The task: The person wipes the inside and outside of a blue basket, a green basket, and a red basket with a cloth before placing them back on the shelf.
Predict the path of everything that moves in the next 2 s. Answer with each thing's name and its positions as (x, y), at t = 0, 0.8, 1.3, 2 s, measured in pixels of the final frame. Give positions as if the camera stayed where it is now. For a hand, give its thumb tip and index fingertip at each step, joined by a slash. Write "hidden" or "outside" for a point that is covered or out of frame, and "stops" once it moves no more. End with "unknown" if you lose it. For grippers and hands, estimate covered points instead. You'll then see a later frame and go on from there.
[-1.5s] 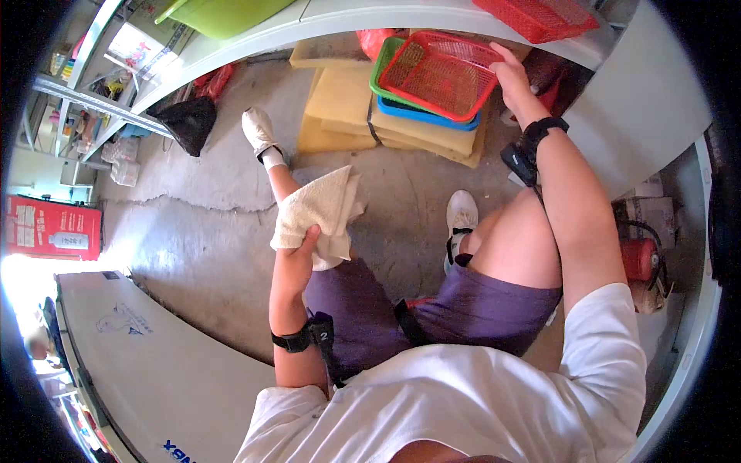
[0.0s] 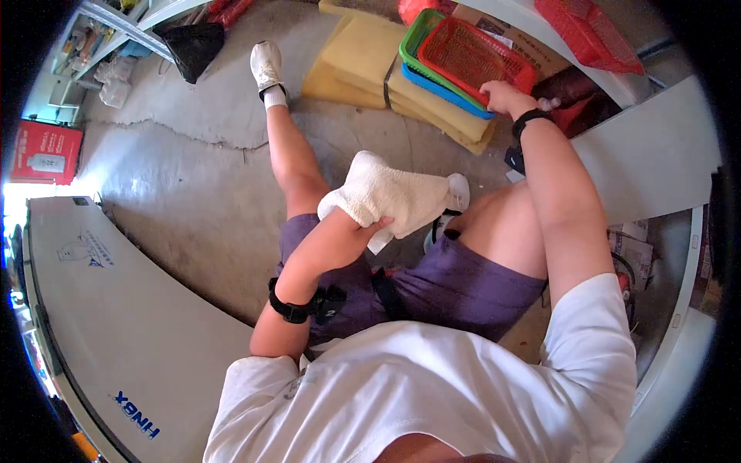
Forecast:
white cloth: (388, 197) (375, 195) (371, 192) (367, 193)
red plastic basket: (472, 63) (454, 49) stops
green plastic basket: (417, 44) (417, 44) (417, 44) (417, 62)
left hand: (392, 220)/(394, 194) (378, 217)/(379, 191) (373, 213)/(371, 186) (368, 213)/(367, 186)
right hand: (489, 106)/(481, 91) (464, 105)/(457, 94) (452, 101)/(443, 88) (458, 89)/(450, 82)

